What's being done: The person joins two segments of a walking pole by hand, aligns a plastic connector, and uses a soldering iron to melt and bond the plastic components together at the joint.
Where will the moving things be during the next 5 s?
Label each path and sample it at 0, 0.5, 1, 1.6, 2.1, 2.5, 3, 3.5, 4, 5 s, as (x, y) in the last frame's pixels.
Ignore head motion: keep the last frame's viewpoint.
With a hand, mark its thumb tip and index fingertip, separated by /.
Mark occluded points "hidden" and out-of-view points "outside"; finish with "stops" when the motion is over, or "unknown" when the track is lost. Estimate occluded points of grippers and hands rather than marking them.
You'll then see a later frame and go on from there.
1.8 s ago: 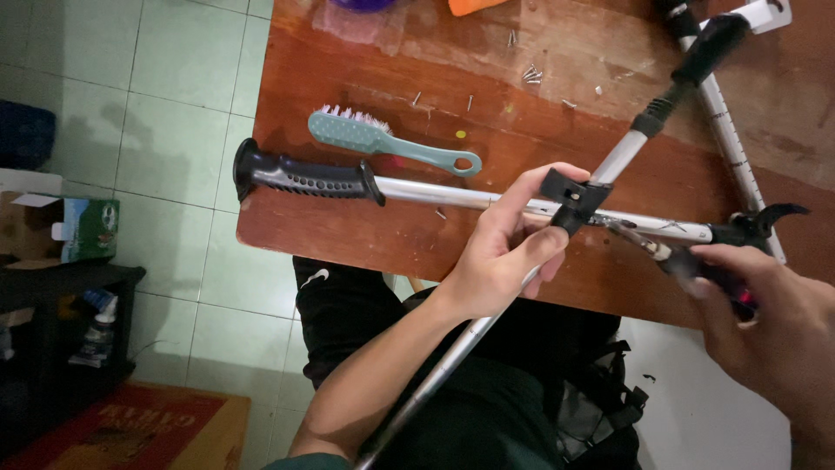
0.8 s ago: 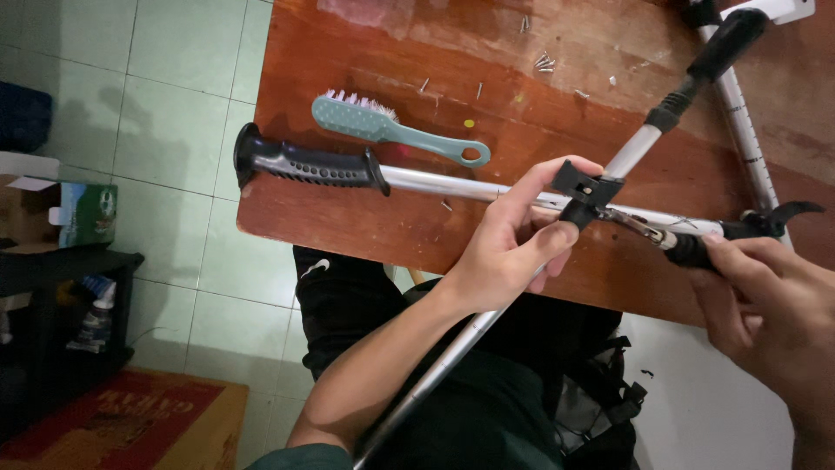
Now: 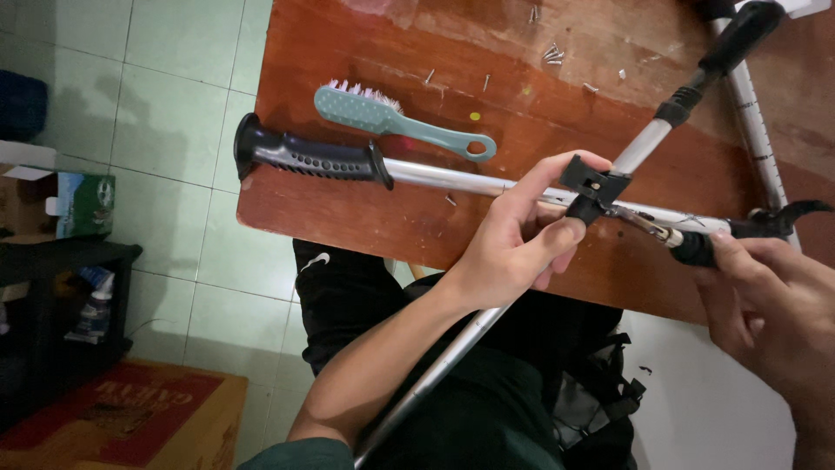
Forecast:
soldering iron with black and purple handle: (693, 248) (704, 256) (697, 261) (728, 251) (690, 248) stops
right hand: (695, 263)/(712, 232) (716, 271)/(726, 243) (703, 281)/(719, 246) (753, 266)/(740, 235) (704, 269)/(699, 232) (692, 268)/(692, 235) (701, 272)/(699, 239) (700, 263)/(703, 238) (697, 261)/(696, 239) (707, 264)/(685, 238)

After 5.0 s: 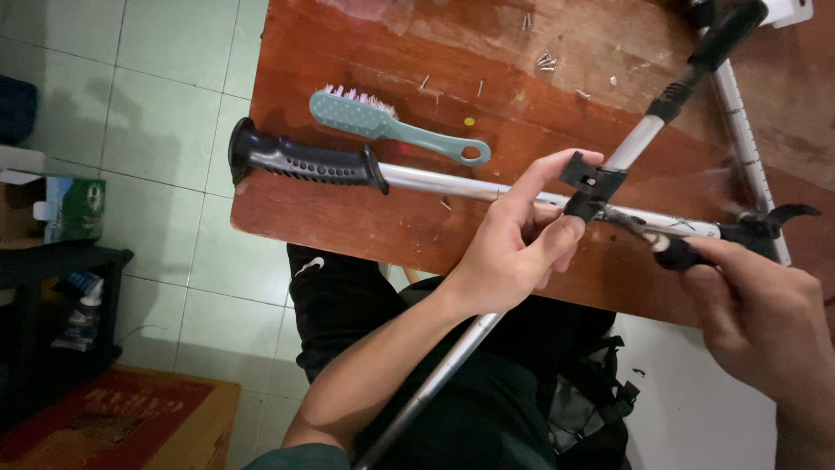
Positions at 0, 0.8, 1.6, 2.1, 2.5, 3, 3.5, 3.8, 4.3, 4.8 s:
soldering iron with black and purple handle: (677, 253) (670, 255) (669, 252) (669, 250) (694, 239) (684, 239) (682, 240) (681, 240) (706, 243) (683, 239)
right hand: (697, 267)/(676, 241) (682, 279)/(696, 245) (684, 274)/(694, 246) (683, 273)/(693, 244) (703, 267)/(724, 232) (692, 257)/(706, 237) (687, 256)/(702, 245) (689, 253)/(698, 246) (712, 260)/(739, 245) (687, 254)/(705, 244)

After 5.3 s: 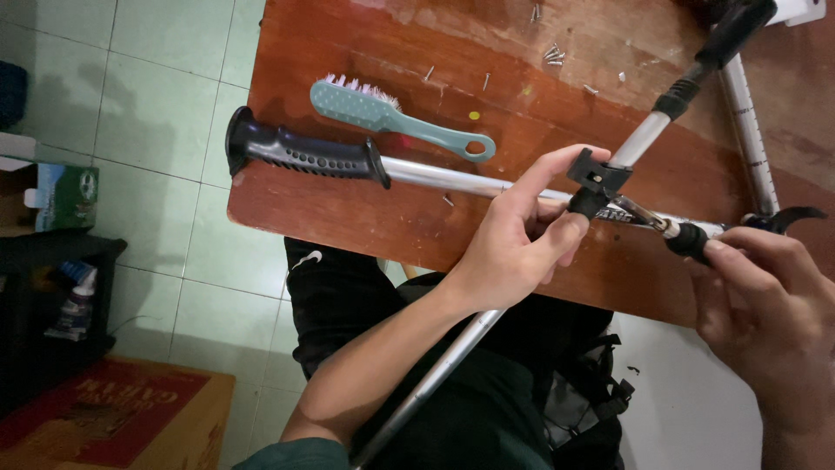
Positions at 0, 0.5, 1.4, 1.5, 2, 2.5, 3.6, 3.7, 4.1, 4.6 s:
soldering iron with black and purple handle: (688, 240) (687, 239) (684, 242) (687, 245) (700, 243) (695, 251) (710, 255) (695, 253) (687, 253) (684, 251)
right hand: (696, 257)/(708, 243) (690, 256)/(706, 245) (690, 251)/(702, 247) (692, 254)/(708, 254) (708, 264)/(723, 250) (703, 261)/(715, 261) (733, 273)/(730, 269) (716, 268)/(713, 264) (707, 263)/(701, 267) (698, 258)/(697, 264)

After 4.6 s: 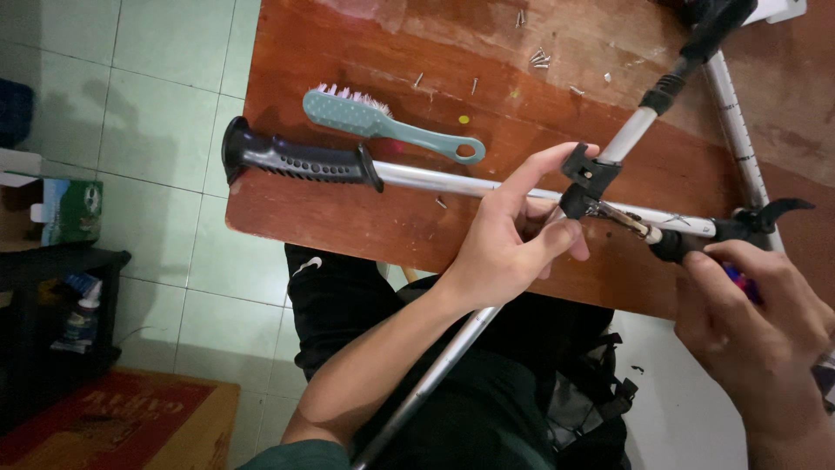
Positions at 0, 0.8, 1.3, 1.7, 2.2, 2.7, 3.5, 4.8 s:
soldering iron with black and purple handle: (672, 245) (681, 250) (679, 239) (672, 247) (677, 247) (677, 247) (691, 236) (688, 243)
right hand: (686, 253)/(684, 258) (696, 256)/(696, 259) (689, 247)/(695, 253) (677, 257)/(689, 256) (685, 255)/(693, 254) (687, 254)/(693, 258) (704, 254)/(704, 256) (708, 258)/(701, 262)

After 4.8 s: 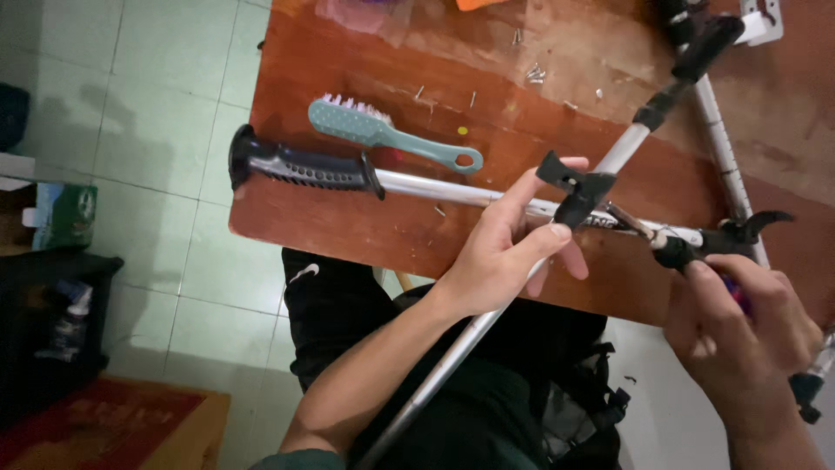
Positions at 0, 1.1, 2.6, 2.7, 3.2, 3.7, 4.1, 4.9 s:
left hand: (564, 228)/(582, 164) (538, 217)/(554, 204) (549, 217)/(559, 199) (549, 217)/(558, 202) (555, 216)/(559, 197) (557, 217)/(556, 197) (559, 220)/(556, 196) (557, 221)/(556, 204)
right hand: (694, 267)/(688, 271) (692, 269)/(690, 241) (688, 267)/(697, 241) (686, 265)/(693, 240) (682, 263)/(686, 248) (677, 255)/(682, 244) (676, 258)/(683, 249) (692, 262)/(689, 247)

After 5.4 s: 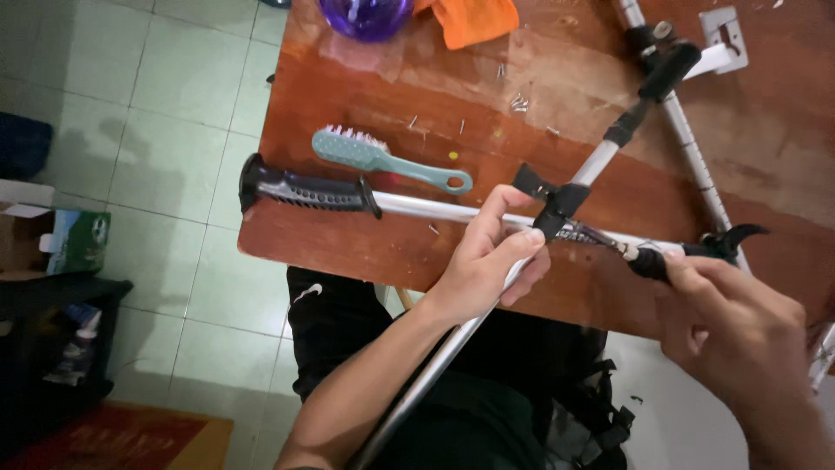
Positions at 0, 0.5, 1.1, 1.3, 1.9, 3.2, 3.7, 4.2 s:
soldering iron with black and purple handle: (648, 264) (644, 261) (650, 265) (646, 262) (637, 250) (645, 256) stops
right hand: (676, 269)/(665, 264) (664, 274)/(667, 269) (659, 283)/(667, 266) (657, 282)/(665, 264) (646, 264)/(654, 242) (657, 267)/(663, 255) stops

